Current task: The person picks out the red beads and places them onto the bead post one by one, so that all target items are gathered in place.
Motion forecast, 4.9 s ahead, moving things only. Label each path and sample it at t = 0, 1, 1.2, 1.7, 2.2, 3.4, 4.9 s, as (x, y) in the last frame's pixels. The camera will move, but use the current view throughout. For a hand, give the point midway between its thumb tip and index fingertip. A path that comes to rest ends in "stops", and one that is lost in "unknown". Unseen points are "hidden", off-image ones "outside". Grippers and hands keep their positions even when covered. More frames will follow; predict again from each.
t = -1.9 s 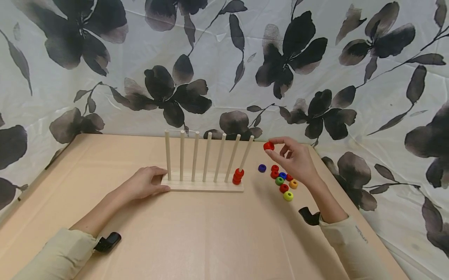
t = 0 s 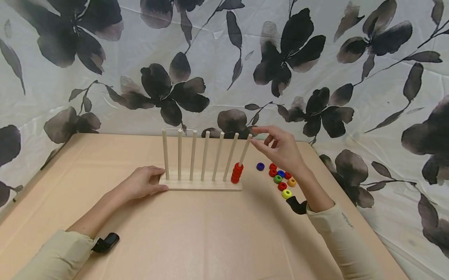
right hand: (252, 137) (265, 150) (267, 153) (273, 160) (279, 168) (282, 186) (282, 186)

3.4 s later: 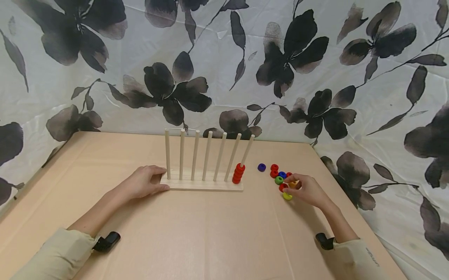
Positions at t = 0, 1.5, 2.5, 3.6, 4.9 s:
red bead: (283, 187) (282, 187) (283, 171) (276, 155) (267, 138)
right hand: (284, 187) (283, 187) (282, 173) (277, 156) (268, 138)

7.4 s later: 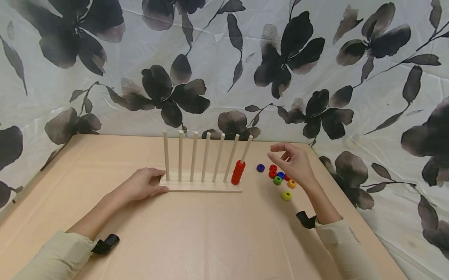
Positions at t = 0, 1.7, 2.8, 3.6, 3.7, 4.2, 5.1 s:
red bead: (272, 174) (272, 174) (271, 174) (270, 173) (271, 173) (272, 168) (269, 154)
right hand: (270, 152) (272, 173) (271, 175) (269, 175) (269, 174) (271, 169) (267, 155)

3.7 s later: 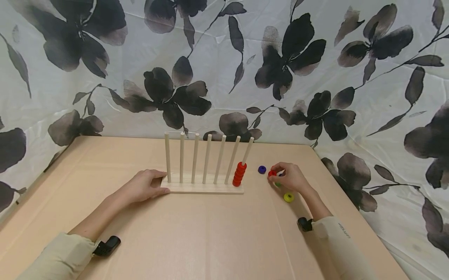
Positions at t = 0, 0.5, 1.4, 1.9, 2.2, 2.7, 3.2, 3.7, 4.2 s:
red bead: (272, 174) (273, 169) (270, 155) (269, 147) (267, 142) (260, 136) (254, 136) (243, 161) (243, 161)
right hand: (271, 175) (272, 170) (269, 157) (269, 148) (267, 143) (260, 137) (254, 137) (253, 139) (260, 147)

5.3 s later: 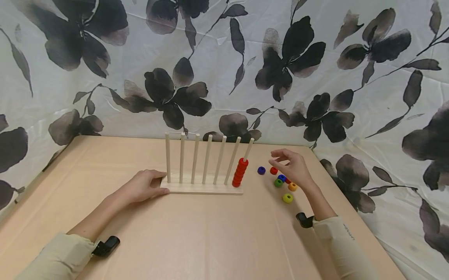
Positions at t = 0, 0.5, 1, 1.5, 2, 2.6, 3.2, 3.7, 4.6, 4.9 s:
red bead: (274, 170) (274, 170) (274, 170) (274, 170) (274, 170) (274, 170) (274, 170) (275, 166) (271, 156) (270, 154)
right hand: (270, 158) (273, 163) (274, 166) (274, 168) (273, 169) (273, 171) (274, 170) (274, 167) (271, 159) (270, 156)

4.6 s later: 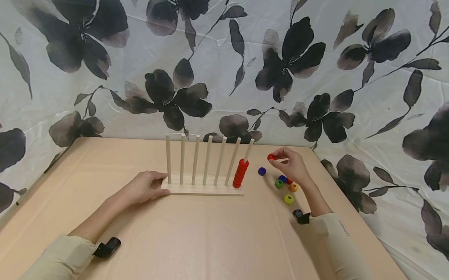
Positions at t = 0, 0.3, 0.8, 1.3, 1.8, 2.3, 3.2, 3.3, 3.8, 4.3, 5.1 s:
red bead: (272, 157) (270, 155) (268, 150) (264, 147) (263, 141) (258, 138) (254, 138) (254, 138) (253, 139) (252, 142) (245, 159)
right hand: (271, 159) (271, 157) (268, 153) (265, 149) (263, 143) (258, 140) (254, 141) (254, 141) (254, 142) (253, 144) (254, 146)

